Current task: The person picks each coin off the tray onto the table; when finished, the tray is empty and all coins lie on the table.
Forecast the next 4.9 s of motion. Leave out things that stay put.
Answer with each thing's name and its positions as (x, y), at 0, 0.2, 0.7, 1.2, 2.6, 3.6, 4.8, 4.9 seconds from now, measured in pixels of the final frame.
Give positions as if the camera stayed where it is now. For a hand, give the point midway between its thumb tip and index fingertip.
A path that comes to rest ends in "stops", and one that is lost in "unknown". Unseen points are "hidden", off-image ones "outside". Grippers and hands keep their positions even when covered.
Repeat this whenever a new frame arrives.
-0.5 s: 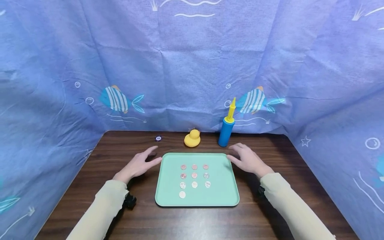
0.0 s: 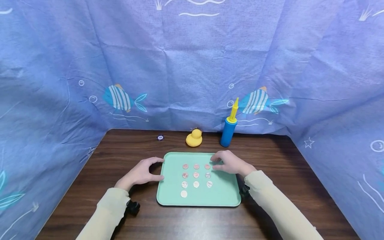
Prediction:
copper coin: (208, 167) (208, 167) (207, 166) (207, 166) (210, 168) (227, 163) (240, 163) (239, 164)
right hand: (212, 165) (209, 166) (205, 168) (205, 168) (210, 170) (226, 164) (241, 165) (241, 165)

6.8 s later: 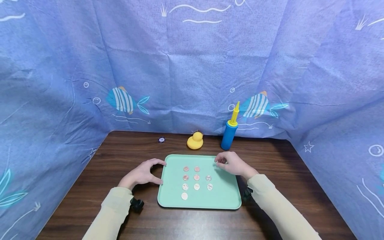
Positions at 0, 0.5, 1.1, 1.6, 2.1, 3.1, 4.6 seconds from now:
copper coin: (197, 169) (197, 169) (196, 169) (197, 169) (197, 170) (202, 170) (239, 162)
right hand: (216, 165) (206, 166) (194, 170) (194, 171) (194, 171) (200, 172) (239, 164)

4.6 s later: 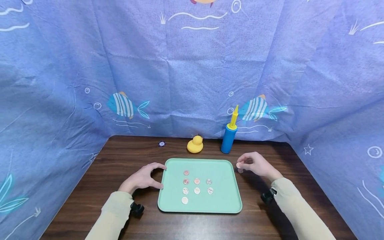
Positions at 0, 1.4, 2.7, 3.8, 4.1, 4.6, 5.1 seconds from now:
copper coin: (239, 165) (247, 170) hidden (247, 171) stops
right hand: (238, 167) (248, 172) (239, 168) (202, 169) (195, 172) (184, 174) (184, 175)

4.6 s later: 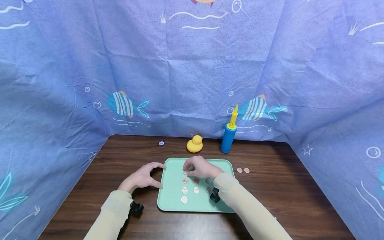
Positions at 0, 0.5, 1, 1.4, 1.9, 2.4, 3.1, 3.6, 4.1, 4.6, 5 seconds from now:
copper coin: (185, 173) (186, 173) (185, 173) (185, 173) (187, 173) (191, 174) (207, 167) (222, 164) (241, 163) (252, 166) (253, 169)
right hand: (184, 174) (184, 174) (183, 174) (184, 175) (185, 175) (189, 175) (205, 170) (221, 166) (241, 164) (252, 168) (253, 170)

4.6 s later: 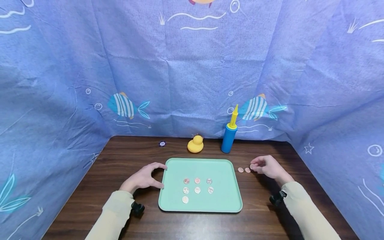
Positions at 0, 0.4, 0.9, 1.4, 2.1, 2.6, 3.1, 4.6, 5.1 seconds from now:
right hand: (252, 168) (254, 170) (255, 172) (254, 172) (242, 165) (223, 171) (210, 180) (207, 184) (208, 183)

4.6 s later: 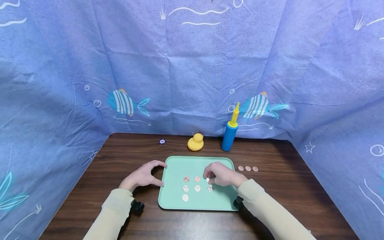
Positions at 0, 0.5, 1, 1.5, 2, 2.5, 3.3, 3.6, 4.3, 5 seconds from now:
silver coin: (208, 180) (209, 178) (212, 176) (213, 177) (215, 176) (228, 169) (245, 175) stops
right hand: (207, 182) (208, 182) (211, 179) (212, 179) (215, 178) (228, 171) (246, 177) stops

